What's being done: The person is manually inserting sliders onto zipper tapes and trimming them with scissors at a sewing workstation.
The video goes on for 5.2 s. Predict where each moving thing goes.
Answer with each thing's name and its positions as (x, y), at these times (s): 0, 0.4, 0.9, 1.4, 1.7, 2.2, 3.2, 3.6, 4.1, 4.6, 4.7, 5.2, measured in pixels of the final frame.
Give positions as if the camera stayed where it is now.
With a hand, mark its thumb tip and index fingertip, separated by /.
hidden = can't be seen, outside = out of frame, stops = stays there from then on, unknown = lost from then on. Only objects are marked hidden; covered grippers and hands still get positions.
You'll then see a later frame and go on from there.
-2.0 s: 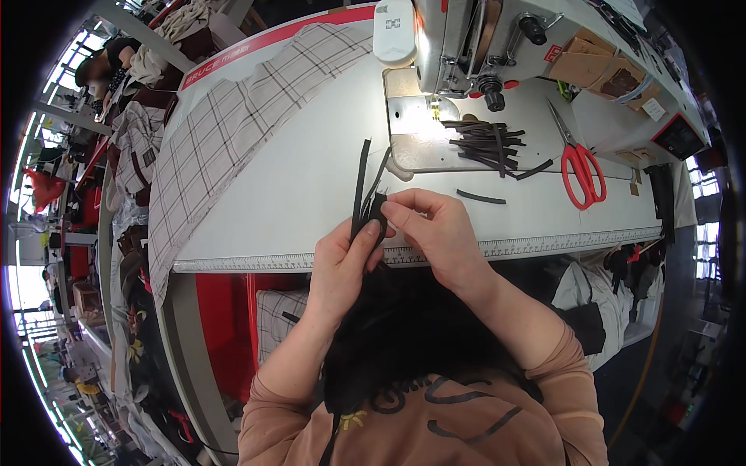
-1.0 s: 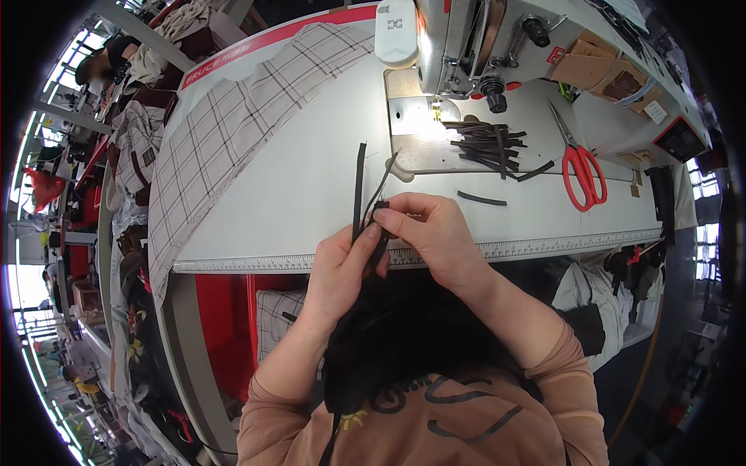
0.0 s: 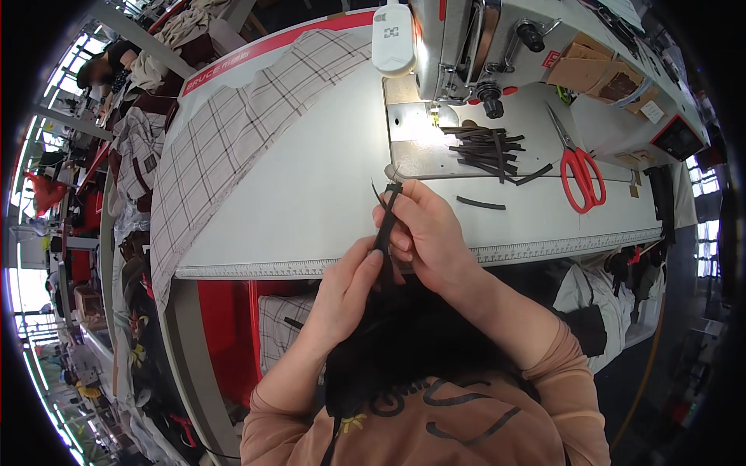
bundle of long black fabric strips: (384, 232) (378, 230) (380, 231) (378, 215) (373, 216) (372, 216) (399, 230) (396, 228) (400, 229) (405, 233) (399, 239) (396, 246)
left hand: (375, 248)/(392, 251) (367, 233)/(390, 259) (365, 228)/(376, 209) (377, 222)/(381, 200) (367, 218)/(376, 220) (367, 215)/(387, 225) (386, 242)/(391, 231) (374, 238)/(381, 252) (396, 236)/(414, 242) (367, 253)/(386, 215) (366, 230)/(384, 197) (374, 283)/(390, 237)
right hand: (392, 194)/(389, 203) (398, 186)/(389, 199) (390, 193)/(388, 200) (387, 205)/(383, 201) (390, 212)/(386, 186) (405, 217)/(402, 210) (412, 212)/(394, 217) (424, 203)/(402, 209) (415, 200)/(396, 206) (409, 201)/(393, 204) (399, 214)/(387, 212) (393, 225)/(382, 219)

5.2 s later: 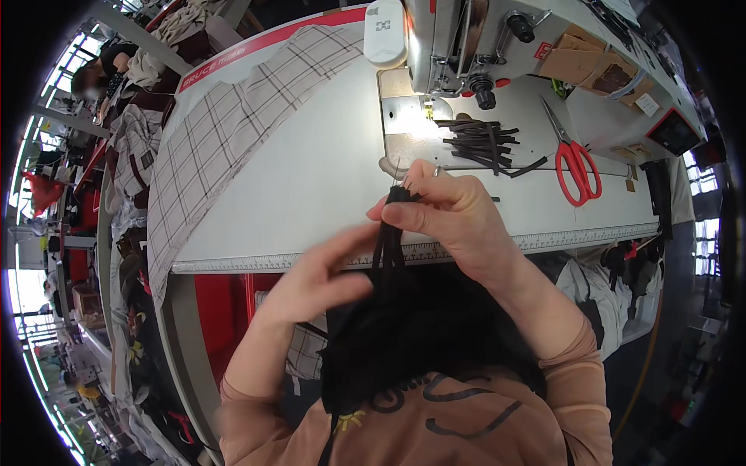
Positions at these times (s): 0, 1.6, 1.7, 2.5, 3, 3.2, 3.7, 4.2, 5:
bundle of long black fabric strips: (390, 236) (382, 223) (382, 223) (397, 213) (392, 184) (395, 183) (419, 192) (412, 189) (411, 194)
short black fabric strip: (494, 199) (494, 199) (494, 199) (494, 199) (479, 192) (439, 195) stops
left hand: (369, 274)/(385, 229) (378, 234)/(388, 249) (379, 236)/(390, 250) (379, 239)/(373, 232) (372, 196)/(368, 220) (378, 190)/(376, 215) (404, 200)/(400, 222) (394, 198)/(389, 223) (394, 201)/(389, 227)
right hand: (387, 215)/(376, 210) (395, 218)/(374, 216) (395, 217)/(372, 216) (423, 185)/(403, 189) (450, 224)/(455, 192) (423, 235)/(419, 202) (440, 247)/(436, 217) (440, 252)/(440, 217) (580, 182)/(584, 148)

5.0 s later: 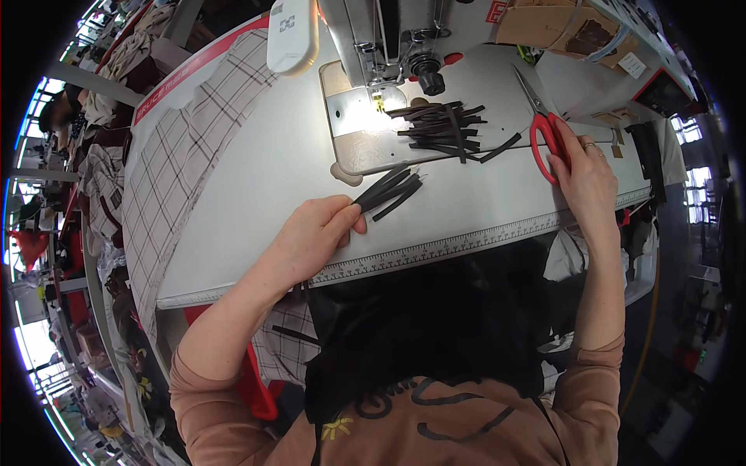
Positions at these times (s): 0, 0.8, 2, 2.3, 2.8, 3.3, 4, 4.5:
bundle of long black fabric strips: (372, 196) (373, 199) (346, 178) (308, 224) (386, 242) (393, 243) (380, 191) (380, 196)
red-handled scissors: (545, 123) (457, 285) (389, 232) (381, 231) (429, 213) (452, 199) (465, 172) (485, 266)
left hand: (354, 207)/(354, 234) (359, 208)/(359, 235) (337, 182)/(345, 211) (327, 188)/(341, 214) (392, 252)/(402, 196) (377, 264)/(394, 232) (355, 208)/(360, 224) (353, 213)/(359, 227)
right hand: (562, 154)/(563, 116) (466, 324)/(451, 266) (386, 235)/(382, 239) (378, 243)/(378, 229) (407, 244)/(410, 188) (419, 226)/(430, 171) (455, 187)/(456, 140) (475, 280)/(471, 252)

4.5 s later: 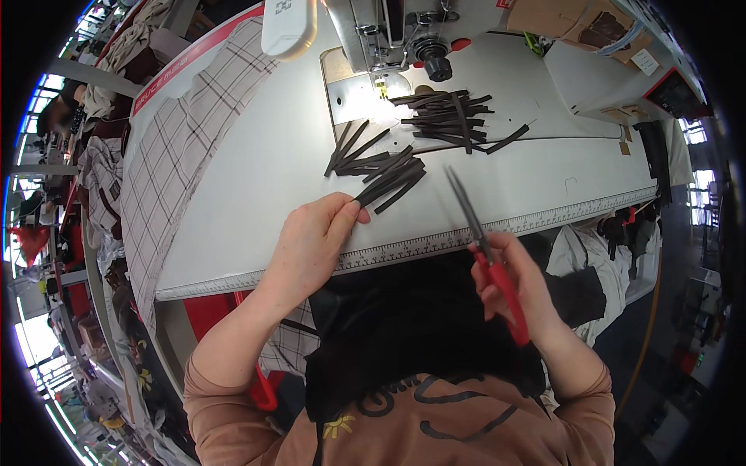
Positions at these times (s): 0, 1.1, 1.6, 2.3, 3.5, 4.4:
bundle of long black fabric strips: (381, 186) (381, 183) (342, 192) (406, 165) (403, 194) (382, 154)
red-handled scissors: (490, 262) (403, 259) (388, 249) (477, 265) (481, 278) (554, 245)
left hand: (353, 203)/(359, 218) (349, 203)/(357, 220) (333, 195)/(343, 215) (402, 169)/(403, 171) (341, 165)/(321, 138) (368, 171)/(365, 148)
right hand: (478, 275)/(474, 246) (394, 276)/(401, 255) (386, 259)/(395, 250) (462, 266)/(457, 270) (465, 283)/(455, 280) (533, 242)/(527, 228)

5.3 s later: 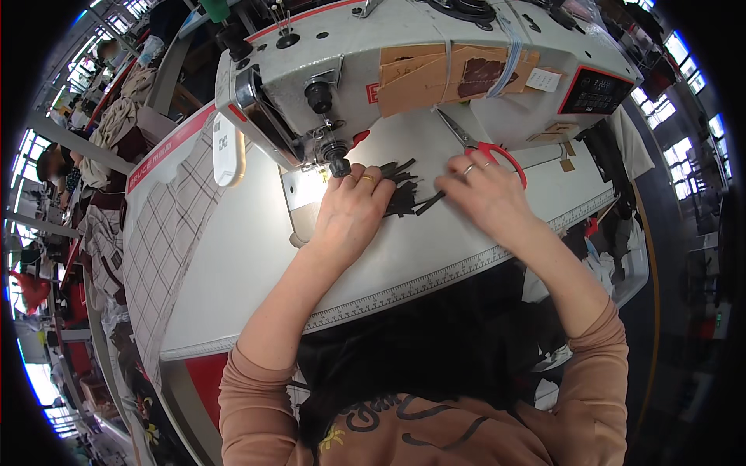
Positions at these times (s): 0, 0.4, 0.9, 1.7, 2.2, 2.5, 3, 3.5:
pile of short black fabric strips: (396, 186) (390, 187) (378, 194) (371, 192) (367, 212) (459, 137) outside outside
left hand: (379, 200)/(386, 187) (372, 196)/(368, 183) (355, 228)/(331, 184) (342, 222)/(318, 184) (317, 216)/(304, 195) (313, 218)/(304, 198) stops
right hand: (460, 192)/(451, 178) (439, 194)/(440, 187) (410, 184)/(413, 143) (381, 226)/(372, 167) (388, 214)/(389, 203) (481, 149)/(473, 115) outside outside

